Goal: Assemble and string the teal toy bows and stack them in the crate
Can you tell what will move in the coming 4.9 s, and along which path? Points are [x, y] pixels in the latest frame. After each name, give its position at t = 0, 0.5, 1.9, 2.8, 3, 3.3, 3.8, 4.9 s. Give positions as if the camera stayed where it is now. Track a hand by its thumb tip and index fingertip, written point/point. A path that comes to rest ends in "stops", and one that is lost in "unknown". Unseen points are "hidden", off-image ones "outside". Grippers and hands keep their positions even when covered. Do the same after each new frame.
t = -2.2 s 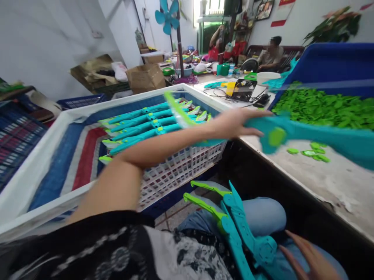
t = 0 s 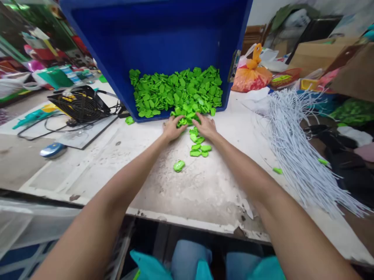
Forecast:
teal toy bow with green tips: [203, 272] [203, 272] [234, 258] [234, 259] [238, 263] [239, 265] [242, 278] outside
bunch of green plastic caps: [188, 119] [211, 171] [207, 165] stops
small green plastic cap: hidden hidden hidden hidden hidden [221, 191] [275, 206] outside
left hand: [186, 125]/[183, 117] [203, 168]/[200, 145] [247, 274]/[245, 274] outside outside outside/[249, 277] outside outside
right hand: [193, 121]/[196, 115] [221, 175]/[219, 163] outside outside/[241, 263] [247, 261]/[242, 250] [222, 194]/[223, 191] [272, 207]/[281, 215] outside

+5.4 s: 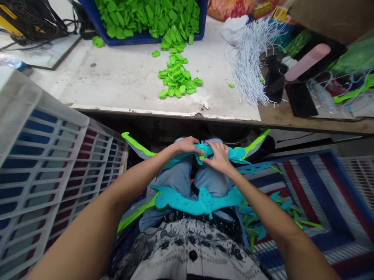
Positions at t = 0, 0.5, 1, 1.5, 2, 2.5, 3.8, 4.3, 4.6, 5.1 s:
teal toy bow with green tips: [202, 152] [202, 152] [199, 153] [196, 154] [198, 158] stops
teal toy bow with green tips: [205, 202] [205, 202] [205, 202] [205, 202] [203, 202] [200, 189] [198, 188] [200, 183] [199, 190] [199, 191]
small green plastic cap: hidden hidden hidden [203, 96] [210, 102] [208, 178] [198, 190] [201, 184] hidden hidden
small green plastic cap: hidden hidden hidden hidden hidden hidden hidden [195, 81] [214, 95] [220, 105]
left hand: [206, 154]/[197, 151] [206, 154]/[197, 151] [206, 158]/[197, 151] [192, 162]/[201, 155] [199, 204]/[193, 199] [202, 181]/[200, 178] [200, 184]/[199, 176] [195, 194]/[203, 177] [200, 194]/[196, 189] [205, 186]/[196, 189]
right hand: [201, 157]/[205, 143] [199, 157]/[202, 144] [205, 114]/[202, 115] [204, 92]/[202, 95] [206, 101]/[210, 100] [209, 181]/[204, 174] [201, 176]/[201, 169] [199, 81]/[197, 80] [212, 93]/[211, 93] [213, 105]/[219, 103]

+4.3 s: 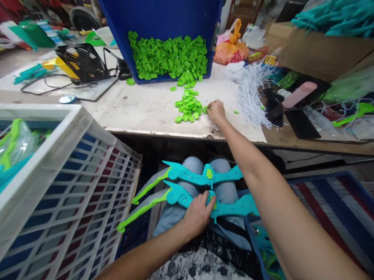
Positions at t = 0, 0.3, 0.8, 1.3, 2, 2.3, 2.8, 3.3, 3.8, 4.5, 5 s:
teal toy bow with green tips: [213, 204] [213, 210] [213, 212] [214, 215] [214, 210] [214, 211] [210, 203] [211, 202] [211, 202] [207, 205] [204, 202]
small green plastic cap: [206, 108] [222, 119] [228, 128] [214, 213] [212, 216] hidden hidden hidden hidden hidden hidden
thin white string: hidden hidden hidden hidden hidden hidden hidden hidden hidden [259, 183] [257, 175]
left hand: [208, 216]/[216, 197] [215, 215]/[209, 210] [219, 206]/[210, 210] [219, 203]/[212, 207] [218, 213]/[207, 206] [217, 220]/[210, 208] [207, 216]/[218, 205] [209, 184]/[206, 168] [203, 182]/[202, 168] [234, 210]/[235, 203] [275, 234]/[271, 238]
right hand: [209, 109]/[207, 108] [221, 118]/[220, 118] [223, 128]/[227, 126] [216, 221]/[211, 212] [209, 217]/[214, 198] [211, 221]/[214, 203] [248, 143]/[243, 142] unknown

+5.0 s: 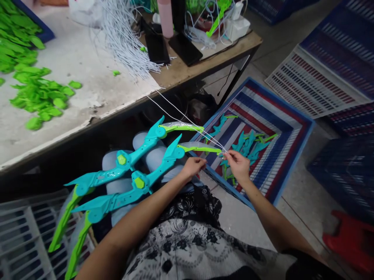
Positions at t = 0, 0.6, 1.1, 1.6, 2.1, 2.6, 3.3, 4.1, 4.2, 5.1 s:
teal toy bow with green tips: [123, 162] [123, 162] [123, 162] [123, 162] [123, 162] [124, 161] [125, 160] [125, 158] [123, 161] [133, 157]
teal toy bow with green tips: [140, 185] [140, 184] [141, 184] [140, 185] [140, 187] [144, 197] stops
small green plastic cap: [122, 159] [122, 159] [122, 159] [122, 159] [122, 159] [122, 159] [123, 158] [123, 156] [121, 159] [132, 155]
small green plastic cap: [139, 183] [139, 182] [139, 182] [138, 183] [139, 185] [143, 195] stops
thin white string: [187, 124] [184, 129] [186, 127] [185, 147] [184, 179] stops
thin white string: [191, 121] [186, 124] [188, 124] [211, 145] [216, 144] [207, 126] [203, 125] [202, 124] [192, 129] [102, 172]
left hand: [207, 160]/[207, 165] [215, 156]/[217, 158] [220, 156]/[218, 158] unknown
right hand: [226, 153]/[225, 153] [222, 160]/[220, 160] [222, 149]/[220, 149] [224, 155]/[223, 156] [228, 152]/[228, 153] [213, 125]/[214, 127] [207, 124]/[207, 127] [197, 131]/[194, 121] [195, 131]/[192, 125] [189, 127]/[189, 124]

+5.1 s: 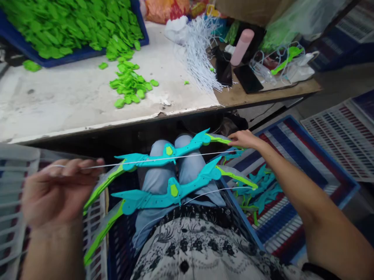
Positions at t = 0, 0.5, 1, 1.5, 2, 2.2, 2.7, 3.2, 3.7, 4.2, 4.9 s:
teal toy bow with green tips: [169, 152] [170, 155] [179, 157] [177, 157] [178, 156] [178, 157] [169, 163] [152, 168] [149, 173] stops
thin white string: [164, 159] [205, 170] [132, 183] [139, 173] [140, 173] [141, 171] [141, 168] [136, 175] [143, 174] stops
left hand: [69, 162]/[66, 173] [155, 185]/[161, 184] [59, 175]/[69, 174] [70, 157]/[79, 156] [71, 156]/[80, 155] [72, 153]/[82, 156] [72, 153]/[79, 148] [73, 161]/[81, 157] [58, 160]/[77, 158] [43, 165]/[51, 166] [43, 162]/[48, 170]
right hand: [229, 144]/[229, 142] [155, 170]/[147, 162] [156, 158]/[151, 153] [156, 159]/[152, 154] [157, 159]/[152, 153] [157, 159]/[152, 153] [149, 156]/[144, 152] [74, 160]/[80, 161] [44, 141]/[50, 144] [56, 163]/[61, 164] [45, 169]/[40, 170]

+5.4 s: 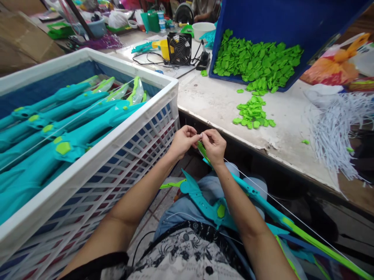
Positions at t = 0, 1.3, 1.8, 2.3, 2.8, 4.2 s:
teal toy bow with green tips: [251, 191] [237, 206] stops
teal toy bow with green tips: [220, 213] [223, 214] [227, 238] [231, 242] [232, 241] [223, 244]
thin white string: [225, 235] [195, 223] [218, 274] [198, 250] [199, 248] [194, 146]
thin white string: [269, 195] [248, 237] stops
left hand: [204, 136]/[198, 134] [177, 220]/[179, 222] [188, 217]/[193, 202] [167, 173]/[168, 174] [168, 171]/[170, 172] [176, 169]/[181, 167]
right hand: [203, 134]/[201, 137] [172, 188]/[168, 175] [177, 196]/[173, 182] [183, 196]/[180, 181] [183, 194]/[180, 180] [211, 123]/[212, 126]

